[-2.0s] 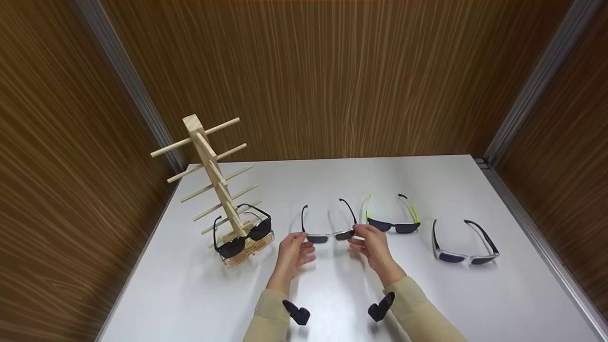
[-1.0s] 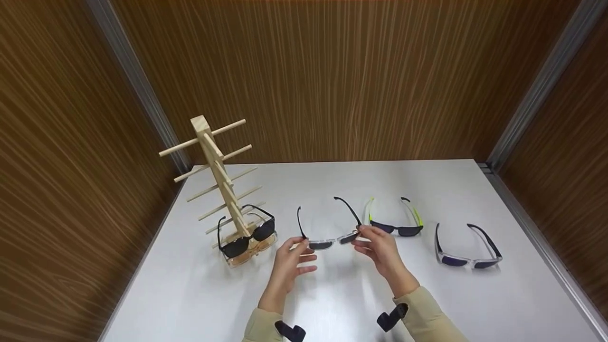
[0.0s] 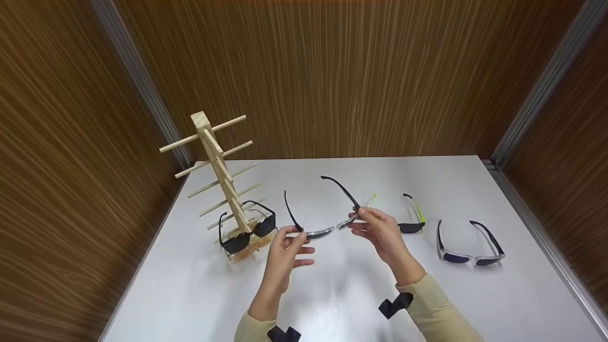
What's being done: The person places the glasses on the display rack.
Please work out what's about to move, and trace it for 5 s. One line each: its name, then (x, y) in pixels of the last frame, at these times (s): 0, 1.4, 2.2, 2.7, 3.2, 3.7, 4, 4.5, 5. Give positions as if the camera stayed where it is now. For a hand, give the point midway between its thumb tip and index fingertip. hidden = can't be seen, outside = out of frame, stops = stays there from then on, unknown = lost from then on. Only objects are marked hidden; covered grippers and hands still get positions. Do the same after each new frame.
clear-framed sunglasses with gray lenses and black arms: (335, 228) (288, 229) (257, 226) (250, 220) stops
left hand: (309, 230) (261, 236) (235, 232) (224, 225) (220, 224) (222, 226) (221, 226) (219, 231) (224, 238)
right hand: (360, 209) (312, 206) (286, 201) (278, 196) (272, 197) (274, 199) (274, 200) (282, 204) (293, 208)

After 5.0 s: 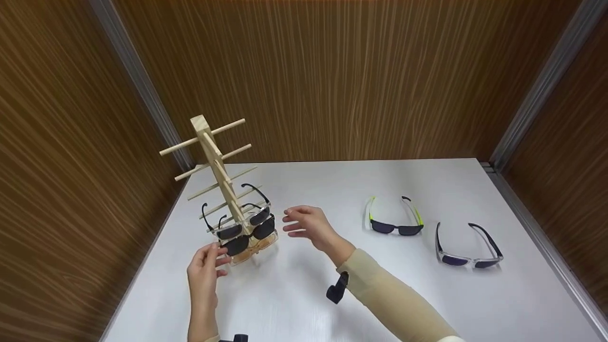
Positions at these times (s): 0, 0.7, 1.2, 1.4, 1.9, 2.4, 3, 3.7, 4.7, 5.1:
left hand: (223, 240) (249, 247) (263, 249) (269, 249) (284, 247) (300, 246) (320, 247) (341, 248) (360, 232) (365, 226)
right hand: (291, 210) (316, 217) (328, 225) (333, 227) (347, 232) (361, 236) (381, 241) (404, 240) (431, 231) (431, 230)

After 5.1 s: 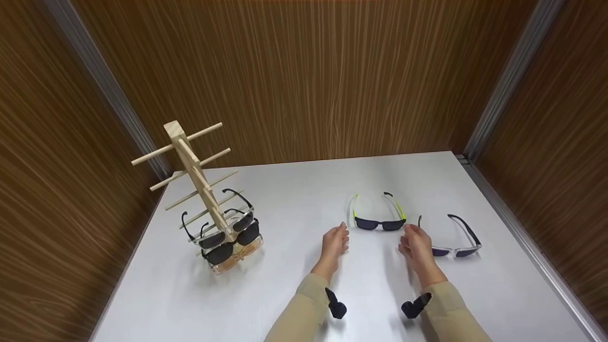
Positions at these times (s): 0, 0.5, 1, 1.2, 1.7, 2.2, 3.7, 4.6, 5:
black sunglasses with neon green arms: (380, 223) (380, 223) (380, 223) (380, 223) (379, 224) (375, 226) (365, 238) (354, 239) (349, 240)
left hand: (350, 224) (353, 221) (358, 216) (359, 215) (360, 215) (358, 218) (345, 230) (333, 234) (326, 237)
right hand: (413, 224) (412, 220) (408, 218) (406, 218) (405, 219) (403, 221) (391, 229) (381, 226) (375, 225)

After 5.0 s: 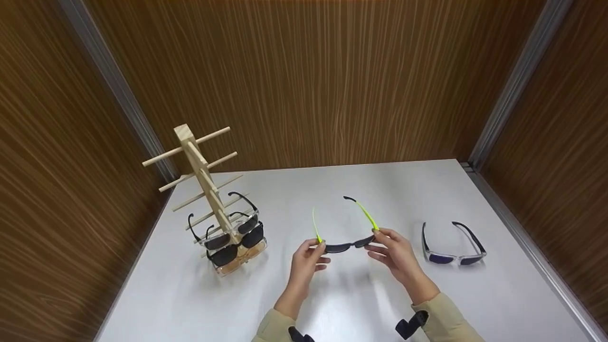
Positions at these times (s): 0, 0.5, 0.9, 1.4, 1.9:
black sunglasses with neon green arms: (352, 244) (347, 244) (340, 241) (324, 233) (309, 228)
left hand: (330, 241) (323, 243) (316, 243) (300, 238) (285, 237)
right hand: (378, 230) (371, 228) (363, 223) (347, 212) (330, 205)

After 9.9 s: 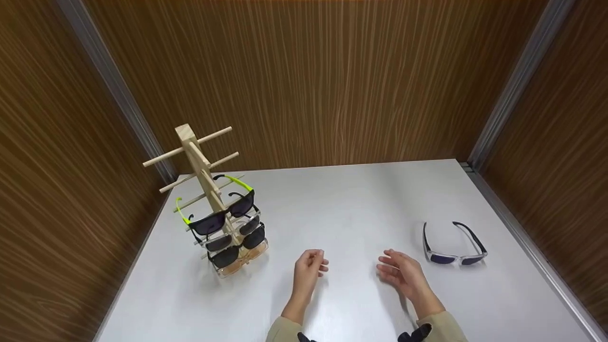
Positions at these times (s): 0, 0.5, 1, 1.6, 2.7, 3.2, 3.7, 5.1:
clear-framed sunglasses with dark blue lenses and black arms: (458, 257) (458, 257) (458, 257) (458, 257) (458, 257) (459, 258) (458, 258) (419, 251)
left hand: (328, 250) (344, 248) (361, 247) (386, 250) (423, 249) (434, 252) (435, 252) (397, 244)
right hand: (392, 249) (409, 254) (430, 259) (462, 264) (495, 257) (487, 252) (483, 253) (451, 247)

